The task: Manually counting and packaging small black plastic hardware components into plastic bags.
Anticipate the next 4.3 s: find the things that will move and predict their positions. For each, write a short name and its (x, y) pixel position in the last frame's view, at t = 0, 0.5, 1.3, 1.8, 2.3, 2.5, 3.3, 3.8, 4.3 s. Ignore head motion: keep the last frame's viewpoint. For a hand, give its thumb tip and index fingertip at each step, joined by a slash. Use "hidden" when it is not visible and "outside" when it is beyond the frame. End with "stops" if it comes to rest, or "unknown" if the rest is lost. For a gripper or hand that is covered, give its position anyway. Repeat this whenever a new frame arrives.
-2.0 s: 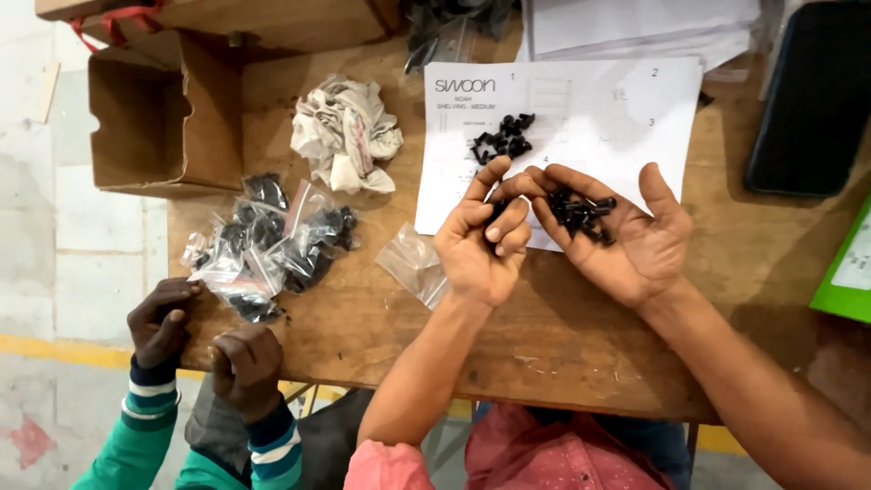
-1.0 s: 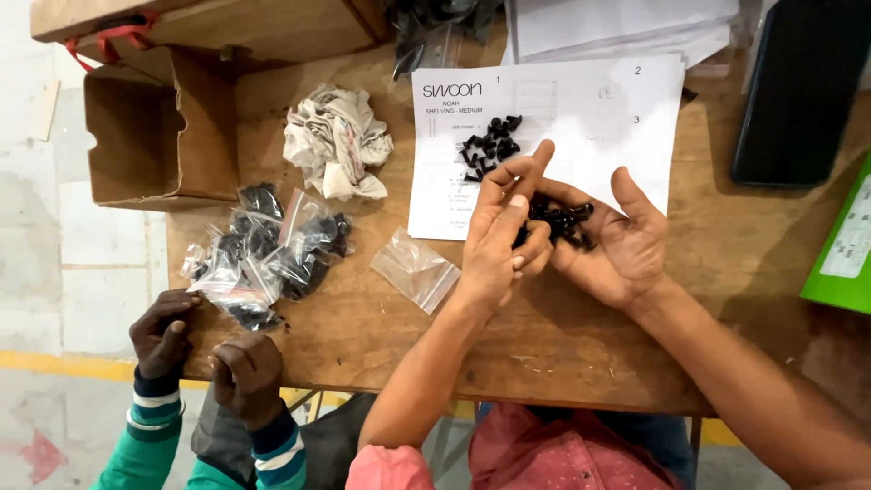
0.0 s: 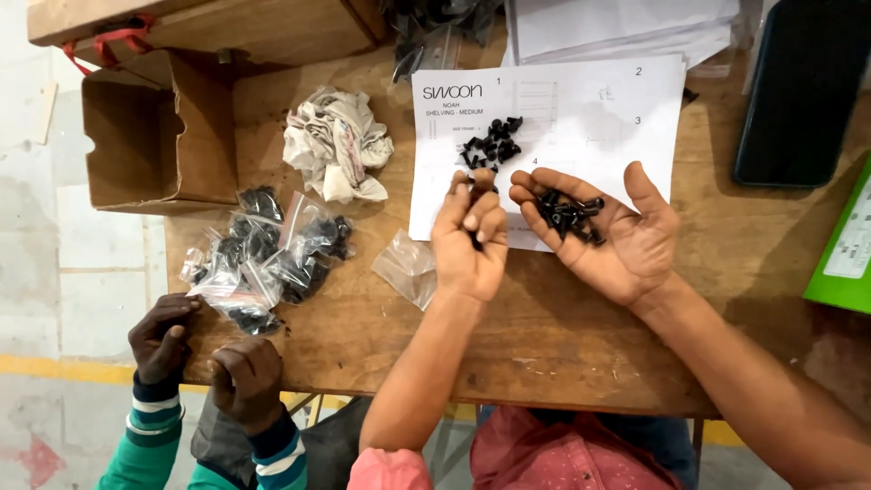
small bunch of black plastic parts: (474, 218) (476, 212) (479, 203) (487, 201) (488, 195) (496, 196) hidden hidden hidden
left hand: (465, 191)/(460, 176) (557, 215)/(557, 182) (464, 186)/(466, 163) (468, 182)/(487, 163) (461, 179)/(507, 187) (470, 191)/(517, 202) (517, 198)/(538, 193) (518, 207)/(527, 195) (527, 195)/(526, 164)
right hand: (644, 155)/(538, 178) (636, 165)/(541, 182) (646, 154)/(539, 177) (644, 155)/(542, 173) (642, 157)/(539, 174) (642, 158)/(538, 176) (641, 155)/(539, 174) (623, 158)/(533, 177) (620, 159)/(532, 179)

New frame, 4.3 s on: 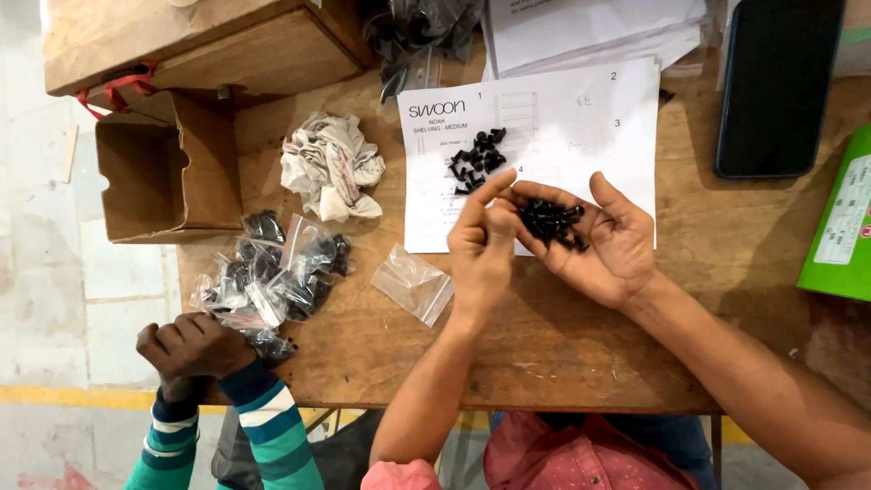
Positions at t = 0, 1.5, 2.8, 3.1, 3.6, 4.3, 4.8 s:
handful of black plastic parts: (551, 222) (545, 227) (540, 234) (546, 233) (530, 246) (568, 253) (536, 303)
left hand: (513, 207)/(512, 177) (460, 211)/(470, 174) (469, 217)/(468, 166) (410, 208)/(458, 163) (484, 267)/(497, 191) (516, 227)/(554, 219) (497, 245)/(528, 225)
right hand: (600, 168)/(519, 191) (595, 176)/(513, 199) (580, 188)/(524, 201) (584, 187)/(524, 205) (554, 205)/(505, 220) (584, 220)/(571, 248) (520, 303)/(498, 291)

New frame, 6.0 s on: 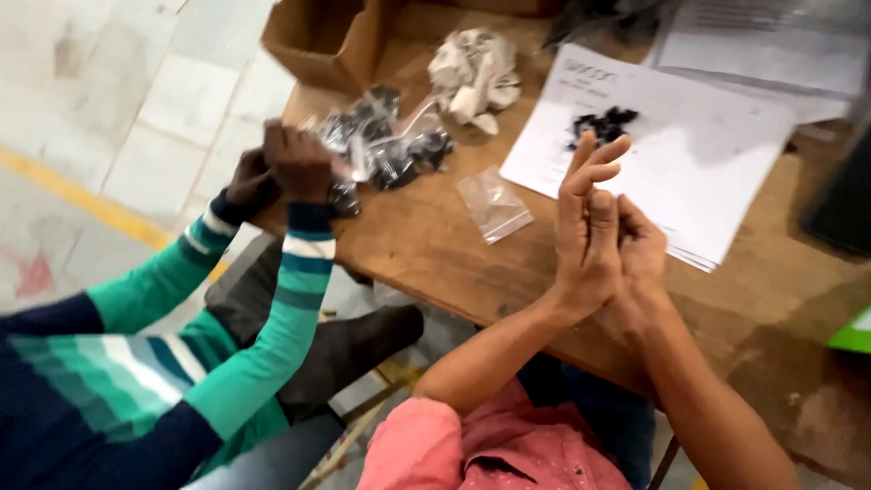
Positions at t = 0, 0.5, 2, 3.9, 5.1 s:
handful of black plastic parts: (600, 228) (620, 229) (607, 244) hidden (592, 242)
small clear zip bag: (494, 204) (489, 226) (487, 229) (529, 217) (507, 214)
left hand: (603, 194)/(616, 172) (513, 266)/(507, 239) (518, 244)/(482, 256) (531, 217)/(518, 201) (493, 218)/(487, 201)
right hand: (618, 199)/(591, 197) (641, 196)/(605, 188) (623, 207)/(587, 205) unknown

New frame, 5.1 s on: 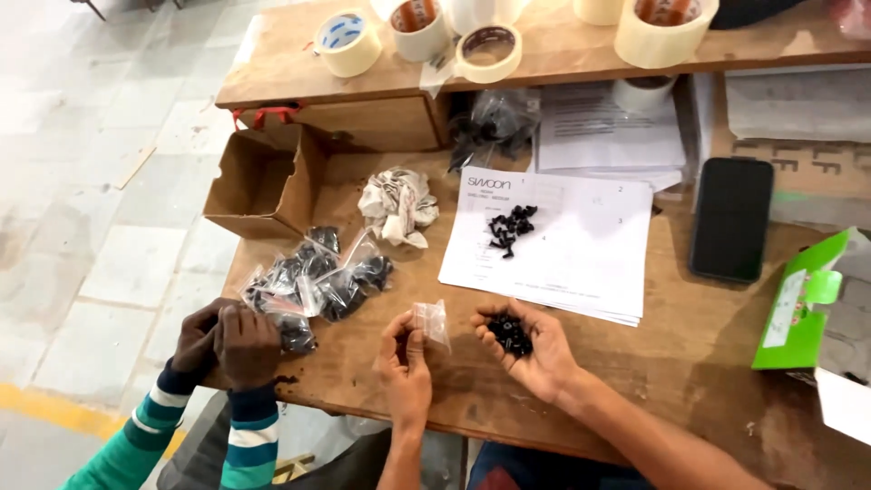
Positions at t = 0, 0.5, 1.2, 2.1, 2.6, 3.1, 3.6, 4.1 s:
small clear zip bag: (430, 324) (432, 323) (428, 323) (437, 331) (452, 334) (456, 323) (450, 334) (451, 348)
left hand: (419, 330)/(410, 316) (419, 330)/(416, 324) (414, 331)/(411, 318) (423, 330)/(424, 326) (442, 339)/(430, 341) (458, 340)/(452, 318) (454, 339)/(428, 338) (451, 349)/(432, 341)

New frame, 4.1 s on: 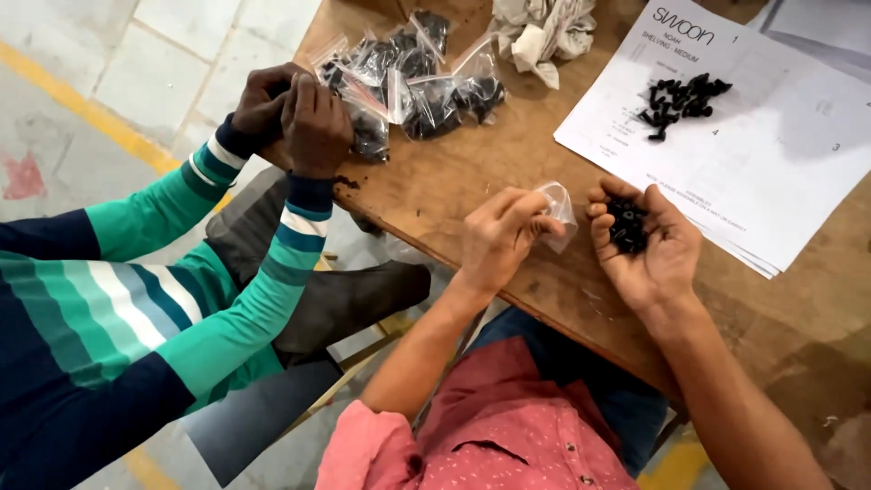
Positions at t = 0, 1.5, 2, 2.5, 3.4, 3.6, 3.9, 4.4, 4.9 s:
handful of black plastic parts: (626, 226) (661, 220) (654, 221) (645, 222) (643, 224) (641, 226) (656, 224) (703, 220) (697, 219)
small clear zip bag: (555, 215) (608, 134) (588, 97) (580, 83) (581, 88) (578, 89) (603, 125) (633, 154) (648, 187)
left hand: (552, 215)/(539, 200) (631, 128)/(628, 123) (613, 100)/(605, 92) (598, 90)/(584, 85) (604, 98)/(587, 106) (603, 100)/(590, 101) (634, 142)/(609, 134) (658, 181)/(639, 172) (646, 217)/(667, 193)
right hand: (659, 185)/(612, 186) (701, 184)/(651, 177) (696, 182)/(641, 176) (685, 183)/(632, 178) (682, 186)/(629, 180) (681, 187)/(628, 182) (697, 186)/(643, 179) (750, 186)/(694, 171) (743, 185)/(692, 170)

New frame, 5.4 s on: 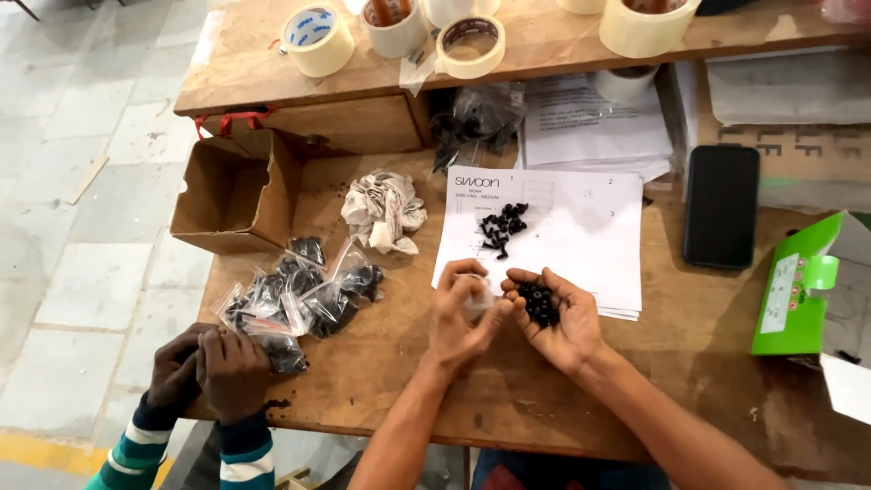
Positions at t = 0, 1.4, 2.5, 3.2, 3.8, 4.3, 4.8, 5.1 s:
handful of black plastic parts: (538, 304) (546, 292) (546, 292) (543, 296) (546, 294) (549, 297) (549, 298) (561, 294)
small clear zip bag: (476, 295) (509, 331) (508, 328) (507, 330) (515, 338) (515, 336) (518, 337) (523, 326)
left hand: (513, 306)/(489, 295) (539, 354)/(490, 278) (520, 335)/(499, 295) (515, 331)/(502, 303) (535, 352)/(508, 307) (528, 347)/(510, 310) (539, 345)/(515, 314) (539, 331)/(517, 293)
right hand: (550, 269)/(516, 275) (563, 257)/(525, 259) (564, 259)/(527, 259) (560, 261)/(524, 262) (564, 261)/(529, 261) (567, 261)/(531, 261) (566, 262)/(531, 263) (579, 259)/(544, 257)

